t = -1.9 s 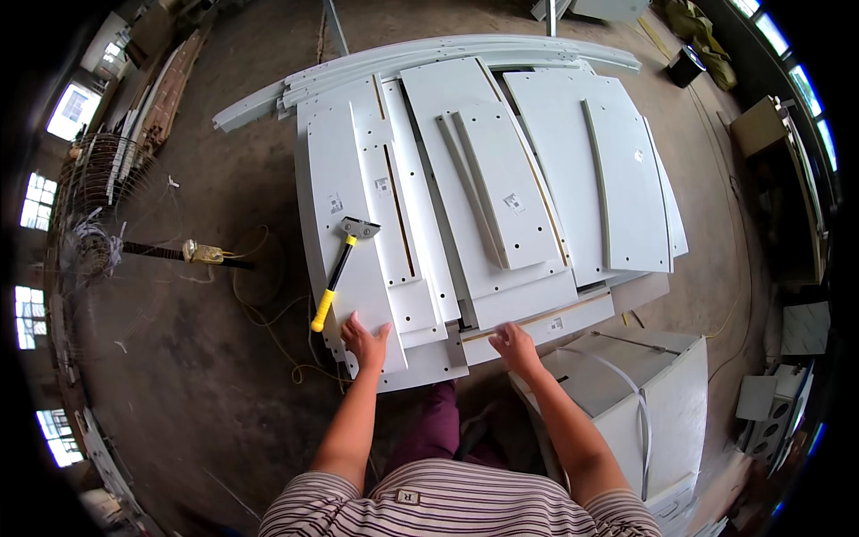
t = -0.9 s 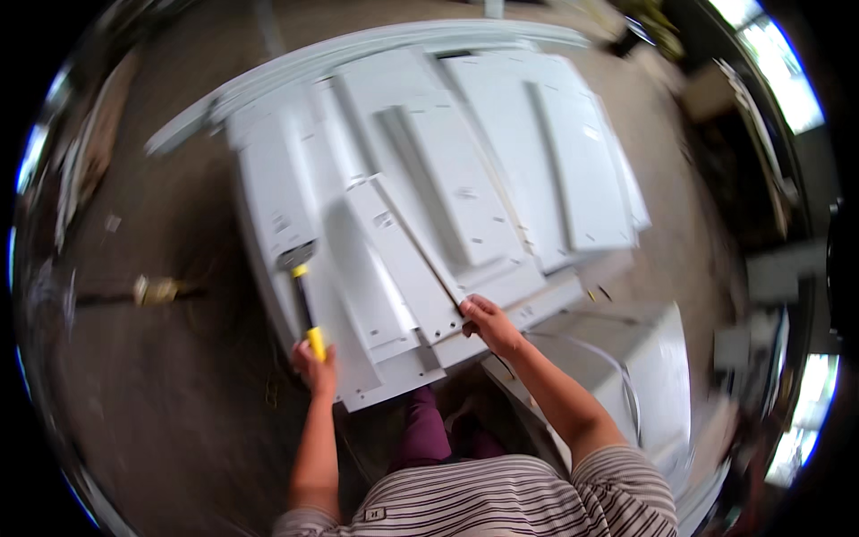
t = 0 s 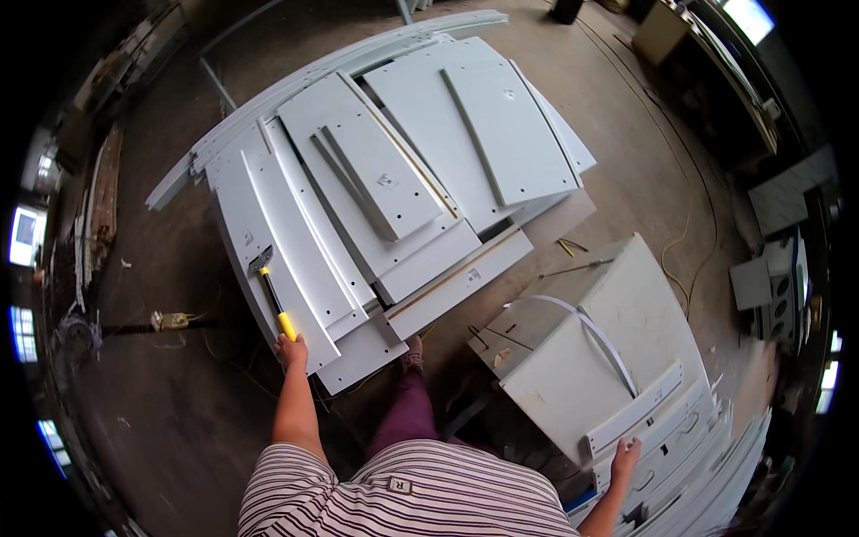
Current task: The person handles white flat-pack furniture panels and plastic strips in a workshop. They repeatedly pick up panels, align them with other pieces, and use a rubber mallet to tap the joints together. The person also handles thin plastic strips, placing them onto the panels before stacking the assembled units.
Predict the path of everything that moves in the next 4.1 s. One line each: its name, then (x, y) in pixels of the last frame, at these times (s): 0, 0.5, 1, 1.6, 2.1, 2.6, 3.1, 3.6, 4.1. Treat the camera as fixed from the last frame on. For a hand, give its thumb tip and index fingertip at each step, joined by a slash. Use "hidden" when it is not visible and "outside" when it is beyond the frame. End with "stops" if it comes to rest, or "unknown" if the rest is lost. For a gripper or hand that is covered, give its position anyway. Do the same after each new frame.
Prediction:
long white grooved panel with label: (462, 283) (462, 283) (466, 286) (474, 279) (485, 284) (483, 283) (474, 333) (583, 371) (634, 387)
left hand: (299, 336)/(282, 336) (323, 347)/(309, 337) (411, 337)/(407, 329) (418, 325)/(398, 317) (436, 332)/(426, 324) (444, 327)/(426, 316) (427, 387)/(424, 373) (504, 423)/(504, 398) (582, 402)/(576, 385)
right hand: (623, 437)/(629, 435) (476, 307)/(483, 306) (450, 295)/(457, 303) (459, 297)/(460, 306) (471, 312)/(461, 317) (465, 317)/(464, 324) (454, 375)/(440, 370) (541, 419)/(524, 404) (608, 442)/(636, 449)

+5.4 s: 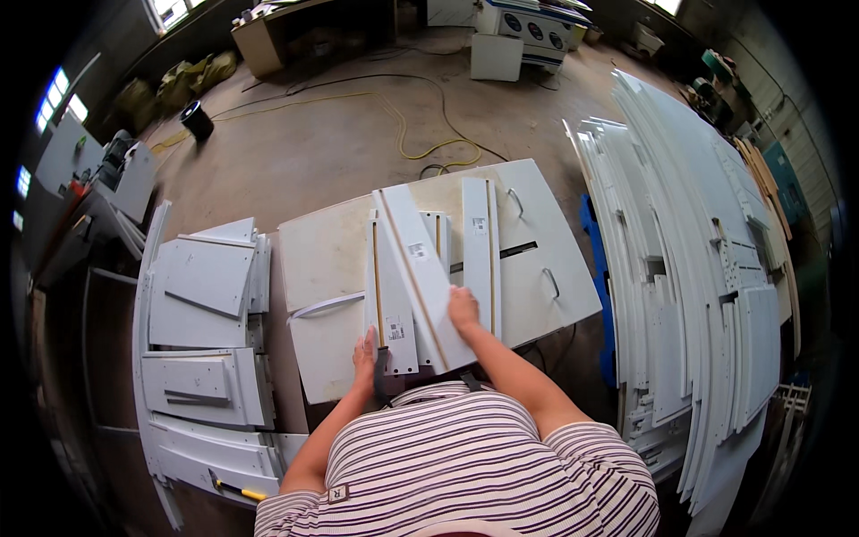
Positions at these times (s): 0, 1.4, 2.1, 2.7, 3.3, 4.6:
long white grooved panel with label: (423, 275) (498, 272) (515, 256) (526, 248) (530, 241) (530, 241)
short white grooved panel: hidden (429, 288) (488, 273) (504, 268) (497, 265) (497, 265)
short white grooved panel: (392, 298) (384, 301) (447, 283) (463, 283) (459, 282) (399, 311)
left hand: (385, 350)/(366, 329) (376, 345)/(363, 330) (447, 325)/(421, 303) (460, 330)/(441, 316) (451, 332)/(443, 324) (402, 372)/(397, 361)
right hand: (453, 288)/(457, 298) (438, 321)/(453, 312) (523, 320)/(541, 299) (540, 319)/(558, 305) (470, 324)/(482, 298) (442, 327)/(462, 297)

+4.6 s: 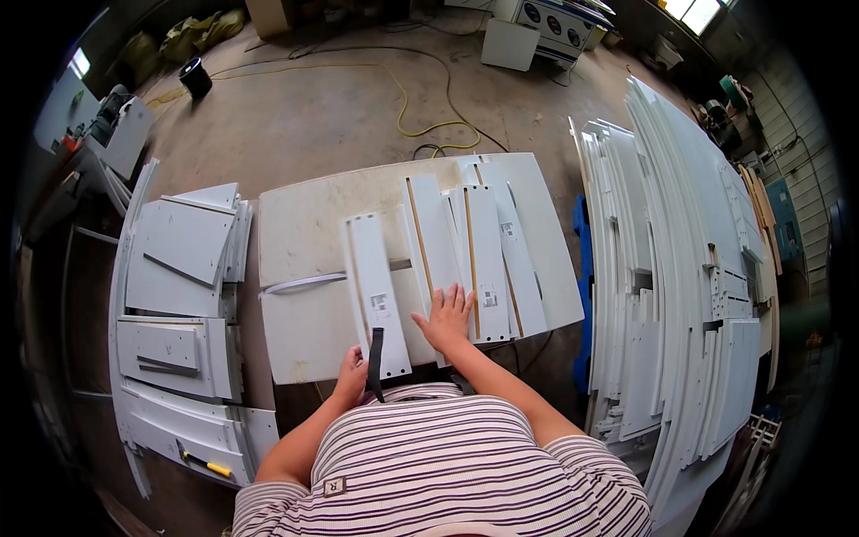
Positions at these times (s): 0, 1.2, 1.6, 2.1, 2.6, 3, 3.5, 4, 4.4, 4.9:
short white grooved panel: hidden (437, 284) (437, 284) (450, 261) (428, 274) (434, 276) (426, 277) (229, 368) (195, 389) (214, 382)
short white grooved panel: (376, 295) (373, 282) (378, 289) (486, 240) (509, 254) (511, 257) (519, 247) (532, 238) (526, 253) (508, 258)
long white drilled panel: (434, 255) (435, 236) (532, 247) (531, 259) hidden hidden hidden hidden hidden hidden
left hand: (373, 359)/(369, 347) (374, 342)/(368, 331) (377, 350)/(373, 339) (475, 320)/(468, 302) (422, 332)/(406, 321) (427, 329)/(417, 319) (429, 305)/(423, 303) (261, 382)/(255, 379) (209, 399)/(215, 399) (424, 310)/(422, 307)
right hand: (419, 317)/(443, 288) (452, 296)/(457, 278) (542, 289)/(546, 280) (472, 291)/(511, 252) (506, 289)/(535, 263) (512, 287)/(537, 266) (527, 285)/(542, 269) (541, 284)/(556, 279) (539, 296)/(557, 297) (532, 295)/(530, 311)

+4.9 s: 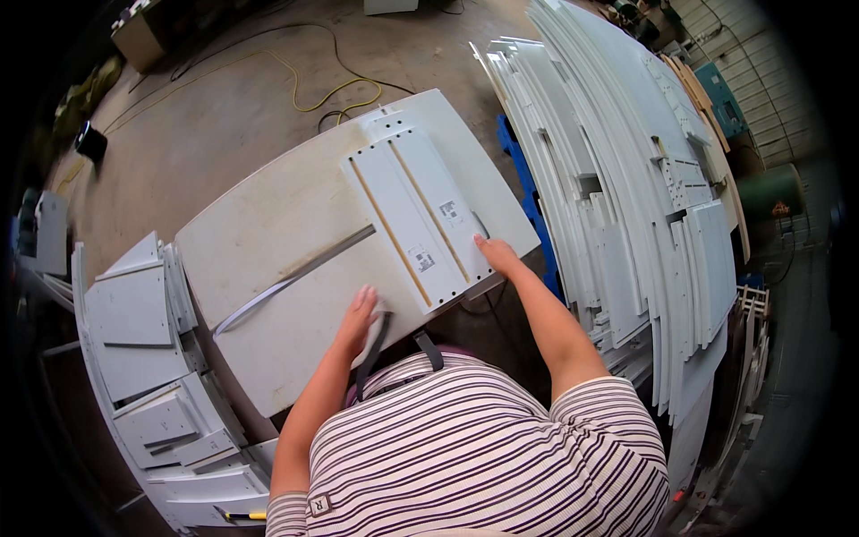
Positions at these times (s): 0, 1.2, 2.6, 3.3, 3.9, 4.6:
short white grooved panel: (407, 228) (418, 233) (426, 251) stops
short white grooved panel: (442, 205) (435, 210) (457, 227) stops
white plastic strap: (275, 289) (275, 289) (275, 289) (338, 65) (339, 197) (323, 209)
left hand: (370, 292)/(368, 287) (415, 285)/(413, 288) (351, 247)/(346, 258) (294, 275)/(312, 250) (144, 284)/(120, 248) (173, 315)/(161, 271)
right hand: (478, 237)/(482, 252) (477, 265)/(488, 265) (450, 188)/(456, 182) (395, 217)/(388, 211) (481, 166)/(477, 164) (455, 176)/(448, 174)

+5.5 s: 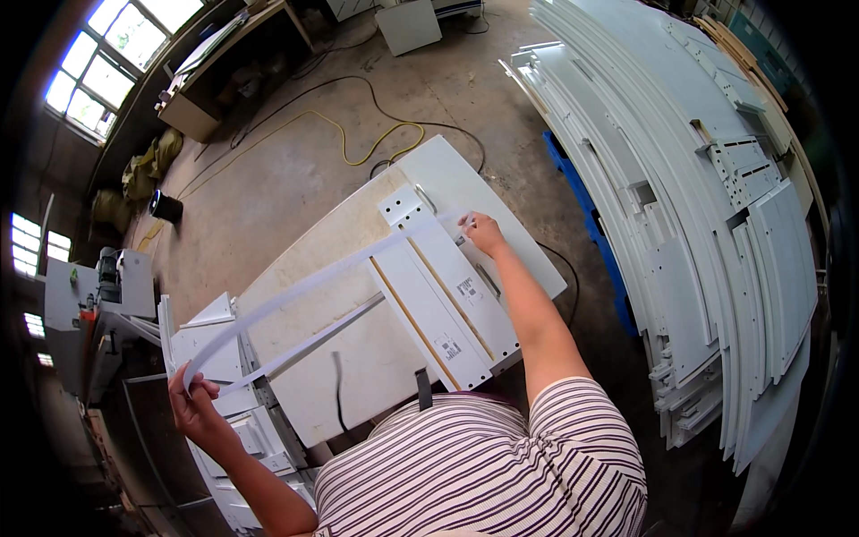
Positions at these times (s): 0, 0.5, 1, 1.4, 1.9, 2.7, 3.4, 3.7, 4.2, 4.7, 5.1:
short white grooved panel: (429, 315) (429, 315) (429, 315) (429, 315) (429, 315) (432, 312) (431, 313) (419, 300) (394, 259) stops
short white grooved panel: (462, 286) (462, 286) (462, 286) (462, 286) (462, 286) (467, 289) (464, 289) (452, 270) (426, 232) stops
white plastic strap: (309, 286) (335, 324) (299, 305) (354, 286) (354, 286) (403, 271) (410, 262) (397, 247) (379, 209) stops
white plastic strap: hidden hidden hidden hidden hidden hidden hidden hidden (255, 375) (315, 320) (334, 334)
left hand: (193, 383)/(190, 367) (194, 378)/(189, 358) (238, 362)/(232, 339) (355, 334)/(347, 315) (405, 358)/(402, 347) (443, 360)/(444, 372) (448, 363)/(444, 373) (431, 344)/(436, 358) (346, 343)/(350, 343) (243, 364)/(256, 351) (343, 307)/(349, 313)
right hand: (464, 230)/(461, 227) (466, 226)/(470, 226) (478, 241)/(484, 228) (540, 284)/(540, 284) (538, 328)/(536, 332) (513, 336)/(506, 331) (512, 340)/(503, 336) (502, 320)/(496, 318) (492, 319)/(488, 324) (464, 331)/(463, 336) (411, 325)/(410, 331)

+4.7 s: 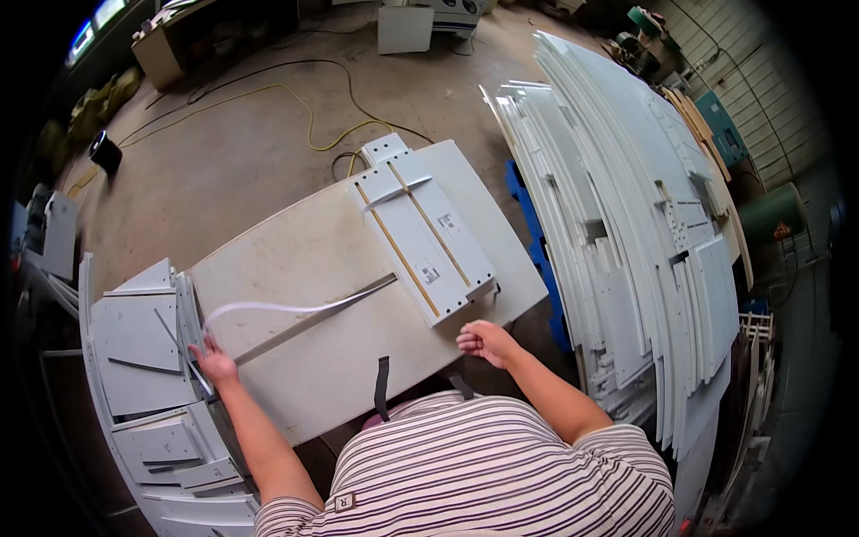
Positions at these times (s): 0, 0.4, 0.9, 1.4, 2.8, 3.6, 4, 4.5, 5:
white plastic strap: (275, 307) (305, 324) (301, 322) (286, 317) (364, 278) (430, 277) (426, 256) (416, 254) (410, 254)
left hand: (187, 354)/(200, 339) (321, 294)/(322, 301) (260, 343)/(239, 358) (199, 353)/(200, 348) (142, 404)/(139, 376) (345, 318)/(339, 299) (397, 283)/(391, 274) (395, 305)/(388, 310) (389, 305)/(390, 315)
right hand: (462, 324)/(458, 330) (430, 313)/(424, 320) (480, 321)/(475, 326) (466, 322)/(462, 327) (474, 217)/(466, 218) (487, 258)/(485, 259) (504, 273)/(501, 276) (477, 263)/(477, 259) (440, 263)/(446, 258)

